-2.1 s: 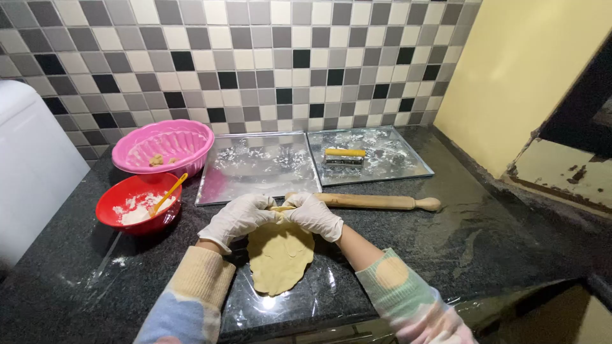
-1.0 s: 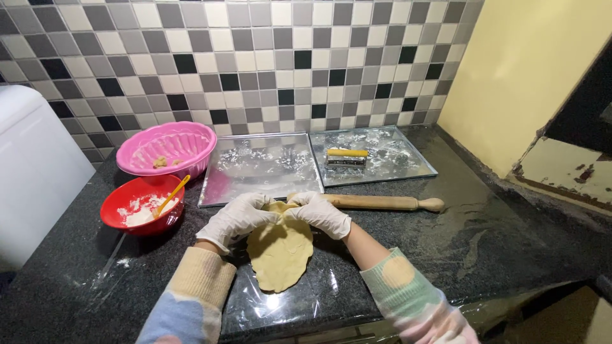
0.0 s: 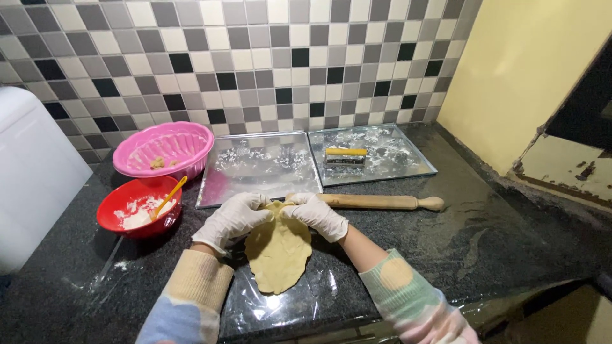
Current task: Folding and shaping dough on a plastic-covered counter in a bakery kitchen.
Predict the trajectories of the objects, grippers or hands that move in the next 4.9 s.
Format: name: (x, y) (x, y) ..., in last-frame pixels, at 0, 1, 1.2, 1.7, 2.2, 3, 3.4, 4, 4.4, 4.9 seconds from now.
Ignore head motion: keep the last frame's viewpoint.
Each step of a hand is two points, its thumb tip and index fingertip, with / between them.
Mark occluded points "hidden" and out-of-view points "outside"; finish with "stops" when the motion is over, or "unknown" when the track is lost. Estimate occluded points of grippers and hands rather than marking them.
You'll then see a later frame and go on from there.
left hand: (273, 224)/(272, 221) (266, 223)/(269, 221) (274, 221)/(275, 212) (279, 216)/(281, 205) (276, 213)/(280, 200) (266, 206)/(270, 197) (266, 201)/(273, 193) (261, 195)/(265, 190) stops
right hand: (282, 208)/(283, 204) (283, 214)/(284, 209) (281, 216)/(282, 210) (275, 216)/(278, 212) (279, 209)/(278, 207) (280, 205)/(280, 207) (273, 231)/(278, 222) (274, 222)/(280, 214) (280, 236)/(280, 225) (277, 236)/(277, 228)

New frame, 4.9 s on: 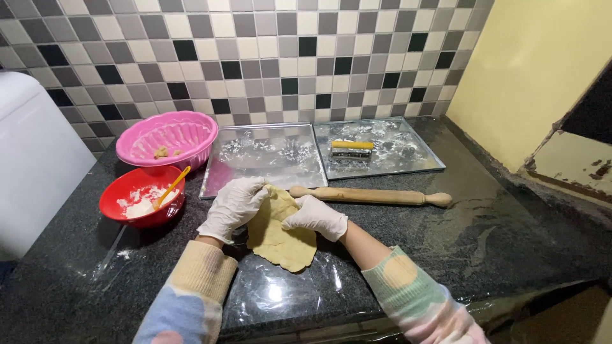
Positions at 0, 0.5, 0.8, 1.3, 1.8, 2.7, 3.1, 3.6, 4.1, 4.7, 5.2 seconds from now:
flattened sheet of pale yellow dough: (281, 231) (282, 226) (290, 236) (291, 244) (286, 238) stops
left hand: (269, 188)/(273, 184) (267, 184)/(270, 184) (263, 203)/(262, 208) (279, 227)/(278, 221) (282, 229)/(280, 227) (282, 225)/(280, 224) (281, 218)/(280, 219) (280, 225)/(280, 223) (280, 218)/(280, 214) stops
right hand: (281, 229)/(280, 220) (278, 221)/(279, 211) (282, 219)/(282, 215) (281, 230)/(283, 221) (282, 220)/(284, 211) (278, 211)/(281, 212) (279, 207)/(280, 206) (287, 209)/(289, 209) (285, 222)/(286, 217) (280, 218)/(280, 212) (280, 213)/(277, 208)

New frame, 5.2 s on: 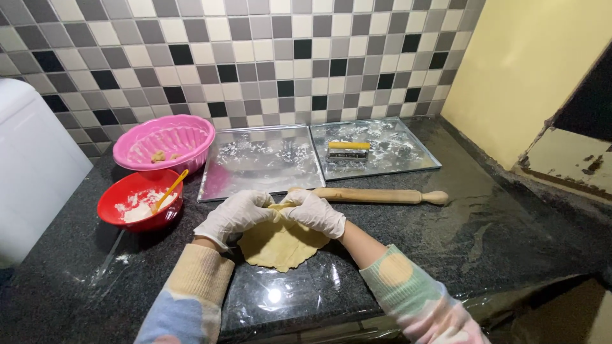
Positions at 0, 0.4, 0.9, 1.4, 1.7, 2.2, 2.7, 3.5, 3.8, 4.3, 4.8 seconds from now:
left hand: (275, 219)/(275, 216) (277, 214)/(275, 219) (272, 200)/(274, 210) (281, 216)/(275, 219) (275, 225)/(275, 224) (277, 225)/(276, 224) (273, 216)/(272, 218) (280, 224)/(278, 222) (277, 223)/(273, 224) (281, 217)/(280, 221) (281, 207)/(280, 212)
right hand: (277, 216)/(275, 211) (275, 216)/(274, 209) (282, 219)/(280, 215) (278, 222)/(279, 217) (289, 232)/(291, 224) (281, 215)/(282, 209) (280, 210)/(283, 206) (286, 203)/(291, 195) (283, 204)/(288, 198) stops

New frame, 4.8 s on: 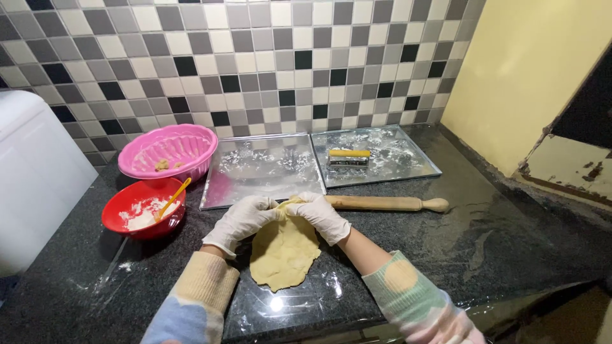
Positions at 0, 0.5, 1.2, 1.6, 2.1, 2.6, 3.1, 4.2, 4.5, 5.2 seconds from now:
left hand: (283, 214)/(282, 218) (277, 228)/(273, 228) (281, 218)/(279, 217) (280, 216)/(280, 214) (272, 214)/(275, 211) (274, 210)/(278, 209) (285, 223)/(282, 221) (276, 214)/(274, 217) (272, 232)/(266, 232) (282, 217)/(282, 215)
right hand: (284, 207)/(287, 201) (285, 210)/(290, 204) (277, 223)/(279, 212) (278, 222)/(279, 214) (282, 218)/(282, 213) (283, 214)/(280, 210) (283, 215)/(279, 212) (282, 220)/(280, 207) (286, 224)/(289, 218) (278, 214)/(280, 211)

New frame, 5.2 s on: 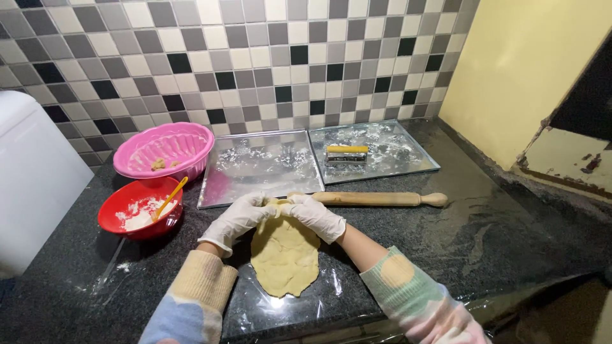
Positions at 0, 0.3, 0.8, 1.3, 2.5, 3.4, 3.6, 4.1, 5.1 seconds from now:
flattened sheet of pale yellow dough: (284, 249) (284, 251) (286, 250) (273, 231) (289, 249) (293, 241) stops
left hand: (281, 214)/(280, 212) (278, 204)/(282, 203) (277, 204)/(281, 208) (267, 191)/(264, 189) (267, 222)/(265, 224) (281, 212)/(284, 207) (281, 213)/(283, 209) (268, 195)/(267, 197) (279, 204)/(276, 207)
right hand: (276, 211)/(278, 208) (279, 209)/(280, 210) (284, 200)/(283, 199) (279, 218)/(285, 211) (277, 226)/(280, 221) (276, 216)/(278, 211) (276, 215)/(275, 210) (277, 210)/(277, 206) (271, 231)/(276, 218)

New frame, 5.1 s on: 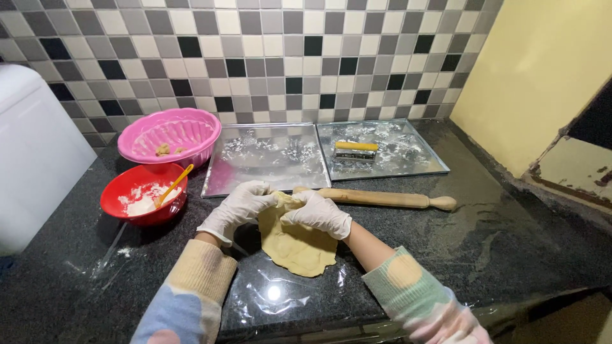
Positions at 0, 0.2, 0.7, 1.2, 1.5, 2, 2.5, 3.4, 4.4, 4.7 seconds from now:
left hand: (285, 198)/(282, 201) (281, 200)/(281, 202) (279, 204)/(279, 203) (273, 172)/(279, 167) (243, 157)/(272, 149) (210, 171)/(239, 134) (272, 164)/(214, 143) (274, 213)/(269, 212) (289, 191)/(290, 189) (286, 189)/(284, 188)
right hand: (276, 225)/(281, 212) (276, 219)/(280, 212) (273, 225)/(279, 210) (273, 214)/(277, 198) (265, 222)/(268, 215) (265, 233)/(267, 234) (252, 239)/(261, 224) (288, 206)/(287, 196) (282, 195)/(289, 197) (286, 197)/(291, 197)

